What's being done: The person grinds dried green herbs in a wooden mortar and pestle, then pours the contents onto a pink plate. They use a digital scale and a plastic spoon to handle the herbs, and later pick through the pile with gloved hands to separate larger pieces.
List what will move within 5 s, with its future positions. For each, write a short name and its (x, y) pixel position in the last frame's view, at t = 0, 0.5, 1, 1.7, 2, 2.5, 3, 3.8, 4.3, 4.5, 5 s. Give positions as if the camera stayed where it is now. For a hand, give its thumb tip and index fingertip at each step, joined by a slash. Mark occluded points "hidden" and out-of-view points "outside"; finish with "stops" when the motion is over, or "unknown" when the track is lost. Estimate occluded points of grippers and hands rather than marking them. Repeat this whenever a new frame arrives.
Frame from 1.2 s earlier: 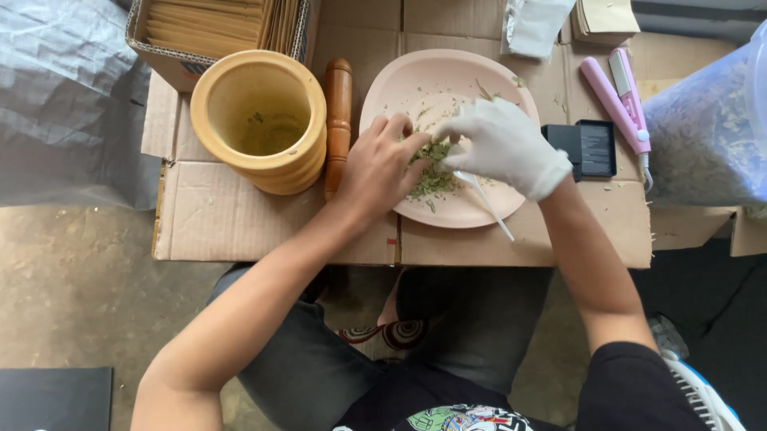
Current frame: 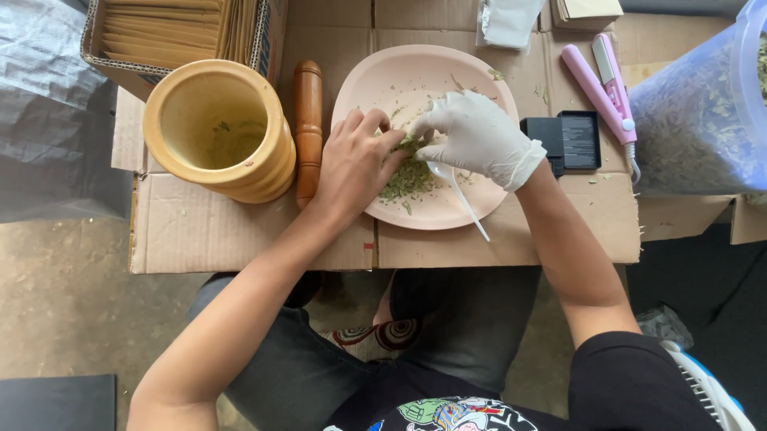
dried green herbs: (409, 172) (400, 167) (401, 169) (403, 173) (401, 174) (394, 167) (400, 169) (402, 162) (394, 166) stops
left hand: (399, 153)/(401, 141) (383, 152)/(385, 150) (383, 154)/(385, 151) (386, 155)/(388, 148) (386, 149)/(386, 149) (371, 142)/(372, 144) (383, 146)/(382, 148) (387, 150)/(382, 123) (379, 178)/(372, 158) (378, 165)/(372, 163) (364, 153)/(374, 148)
right hand: (422, 155)/(421, 142) (425, 152)/(429, 145) (417, 150)/(418, 146) (402, 152)/(409, 148) (403, 152)/(408, 150) (415, 148)/(408, 153) (398, 148)/(397, 143) (487, 75)/(482, 85) (393, 169)/(394, 149) (398, 157)/(398, 150) (400, 140)/(399, 137)

